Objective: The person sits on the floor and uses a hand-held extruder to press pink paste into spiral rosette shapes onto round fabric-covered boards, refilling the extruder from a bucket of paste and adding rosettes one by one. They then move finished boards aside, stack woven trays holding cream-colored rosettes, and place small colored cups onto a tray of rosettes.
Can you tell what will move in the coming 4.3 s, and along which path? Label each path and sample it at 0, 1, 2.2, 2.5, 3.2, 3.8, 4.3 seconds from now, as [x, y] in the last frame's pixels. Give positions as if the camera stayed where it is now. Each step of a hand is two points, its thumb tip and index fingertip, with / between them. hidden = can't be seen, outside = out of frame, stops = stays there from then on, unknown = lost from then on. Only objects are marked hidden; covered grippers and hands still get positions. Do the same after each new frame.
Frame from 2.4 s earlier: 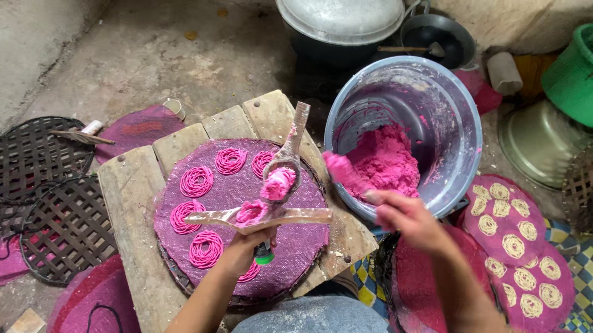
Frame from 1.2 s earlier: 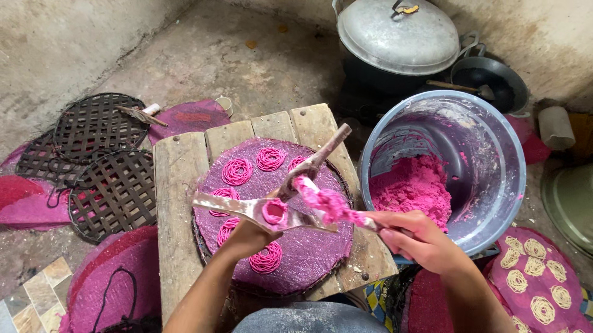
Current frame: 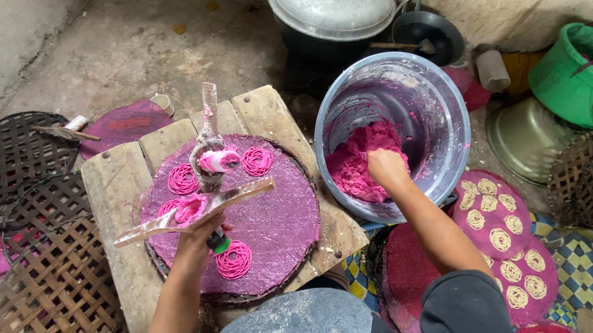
wooden two-handled paste extruder: [197, 203] [210, 228] [140, 199] [170, 188] [213, 221] [141, 251] [106, 186]
wooden-handled paste spatula: hidden [292, 192] [222, 201] [249, 175] [342, 137] stops
left hand: [220, 217]/[222, 209] [226, 233]/[216, 203] [157, 193]/[117, 172] [171, 192]/[131, 164] [220, 260]/[237, 245] [180, 257]/[182, 243] outside/[27, 119]
right hand: [371, 161]/[373, 163] [273, 208]/[273, 201] [195, 229]/[169, 215] [228, 205]/[211, 184] [247, 185]/[257, 123] [141, 256]/[104, 219] [163, 165]/[178, 209]

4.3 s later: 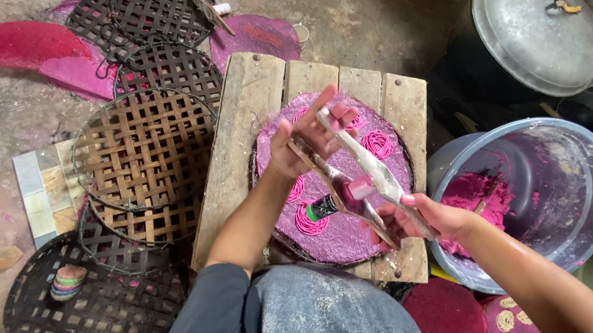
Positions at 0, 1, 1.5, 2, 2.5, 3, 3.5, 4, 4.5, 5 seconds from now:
wooden two-handled paste extruder: [354, 185] [336, 139] [361, 136] [389, 150] [393, 175] [396, 164] [419, 170] [448, 164] [452, 184] [454, 180]
left hand: [276, 119]/[332, 86] [271, 74]/[283, 79] [321, 92]/[342, 106] [339, 149]/[340, 132] [333, 105]/[348, 117] [337, 97]/[352, 111] [371, 112]/[395, 127] [404, 169]/[394, 142] [404, 115]/[417, 134] [402, 114]/[417, 131]
right hand: [407, 195]/[369, 225] [367, 152]/[366, 180] [391, 154]/[383, 159] [412, 173]/[397, 187] [419, 194]/[406, 201] [421, 184]/[407, 191] [449, 189]/[431, 192] [472, 188]/[450, 191] [483, 205]/[469, 205] [488, 201]/[469, 198]

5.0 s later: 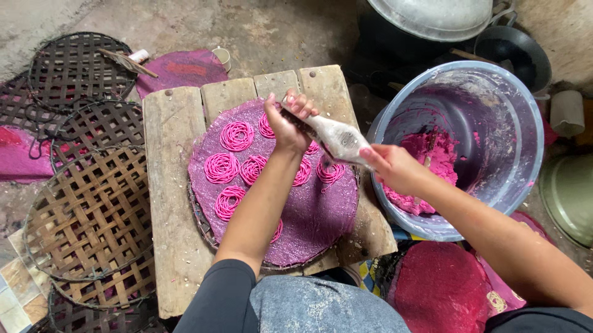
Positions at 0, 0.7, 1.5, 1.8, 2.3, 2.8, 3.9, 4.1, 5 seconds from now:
wooden two-handled paste extruder: [337, 141] [366, 137] [414, 170] [447, 184] [457, 175] [359, 166] [341, 329] [375, 234] [393, 155]
wooden-handled paste spatula: [427, 162] [427, 162] [427, 162] [427, 162] [427, 162] [427, 162] [427, 162] [427, 162] [467, 164]
round purple fabric-covered board with pink rosettes: [273, 183] [273, 183] [273, 183] [273, 183] [273, 183] [280, 181] [276, 199] stops
left hand: [273, 96]/[290, 107] [323, 118]/[344, 137] [336, 194]/[328, 186] [334, 170]/[329, 168] [195, 172]/[163, 152] [195, 248]/[161, 220] [342, 297]/[342, 285] [320, 218]/[338, 206] [398, 176]/[398, 168]
right hand: [362, 149]/[362, 152] [394, 149]/[388, 157] [435, 211]/[401, 207] [461, 228]/[422, 216] [469, 224]/[429, 206] [378, 219]/[341, 197] outside/[406, 313] [474, 311]/[477, 290] [479, 175]/[484, 169]

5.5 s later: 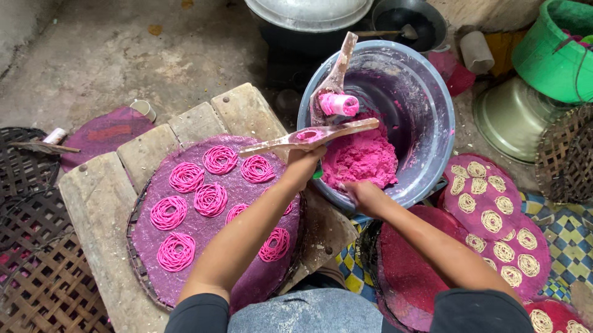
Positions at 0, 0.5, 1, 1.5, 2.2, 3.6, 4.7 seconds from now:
wooden two-handled paste extruder: [315, 131] [245, 163] [199, 242] [156, 267] [111, 263] [234, 271] [189, 185]
wooden-handled paste spatula: [343, 187] [362, 189] [252, 222] [213, 238] [187, 240] [313, 188] [313, 188]
left hand: [325, 148]/[325, 140] [252, 173]/[246, 156] [211, 259]/[208, 233] [179, 273]/[171, 254] [127, 275]/[112, 248] [236, 308]/[241, 279] [108, 296]/[82, 289]
right hand: [349, 192]/[343, 188] [391, 208]/[375, 197] [221, 260]/[200, 246] [180, 289]/[157, 273] [197, 259]/[184, 246] [248, 237]/[253, 165] [223, 252]/[198, 217]

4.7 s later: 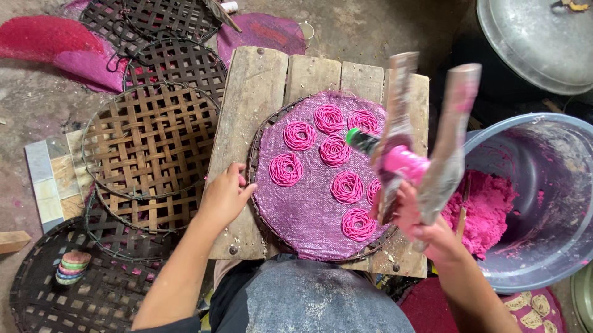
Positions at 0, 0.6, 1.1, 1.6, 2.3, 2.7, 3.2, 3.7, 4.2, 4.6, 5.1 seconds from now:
wooden two-handled paste extruder: [412, 162] [333, 190] [322, 154] [320, 154] [348, 152] [361, 144] [286, 156] [271, 150] [280, 143] [292, 144] [316, 234]
left hand: [256, 183]/[243, 163] [257, 123]/[311, 98] [253, 107]/[259, 100] [258, 100]/[265, 98] [303, 132]/[314, 142] [297, 175]/[294, 139] [194, 110]/[215, 114] [184, 109]/[204, 116] [194, 108]/[211, 109] [241, 136]/[264, 139] [219, 172]/[253, 182]
right hand: [412, 236]/[383, 186] [383, 209]/[345, 234] [356, 173]/[352, 198] [349, 172]/[352, 198] [378, 173]/[369, 170] [385, 171]/[374, 172] [325, 162]/[328, 187] [302, 159]/[313, 176] [309, 153]/[315, 153] [320, 157]/[319, 150] [355, 229]/[351, 261]

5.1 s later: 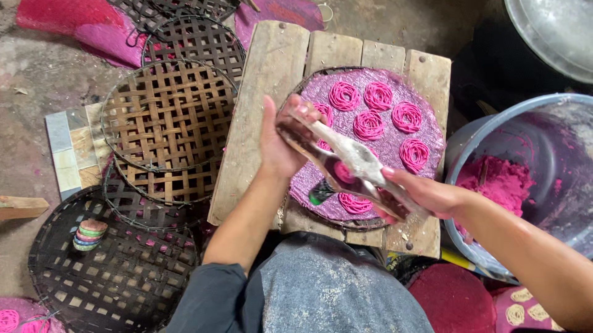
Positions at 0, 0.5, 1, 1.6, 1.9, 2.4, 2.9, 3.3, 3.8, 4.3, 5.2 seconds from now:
wooden two-handled paste extruder: [350, 166] [343, 191] [347, 181] [366, 165] [383, 138] [401, 115] [371, 104] [368, 107] [370, 103] [428, 151] [482, 231]
stack of brown and dark woven trays: [169, 130] [169, 130] [169, 130] [169, 130] [169, 130] [169, 130] [159, 97] [150, 86] [147, 93] [147, 93] hidden
magenta fabric mat: hidden hidden hidden hidden hidden hidden [161, 165] [161, 165] [173, 168] [215, 156] [360, 114]
left hand: [260, 93]/[293, 105] [260, 132]/[280, 151] [267, 129]/[285, 146] [319, 156]/[324, 156] [310, 176]/[314, 137] [133, 179]/[105, 185] [125, 156]/[132, 161] [136, 134]/[129, 147] [187, 183]/[181, 169] [191, 186]/[186, 178] [330, 127]/[337, 114]
right hand: [386, 169]/[379, 203] [371, 201]/[372, 216] [375, 193]/[378, 188] [398, 184]/[383, 177] [417, 168]/[389, 160] [418, 150]/[386, 143] [383, 133]/[359, 129] [381, 139]/[353, 132] [383, 136]/[353, 131] [420, 188]/[396, 164] [463, 280]/[427, 242]

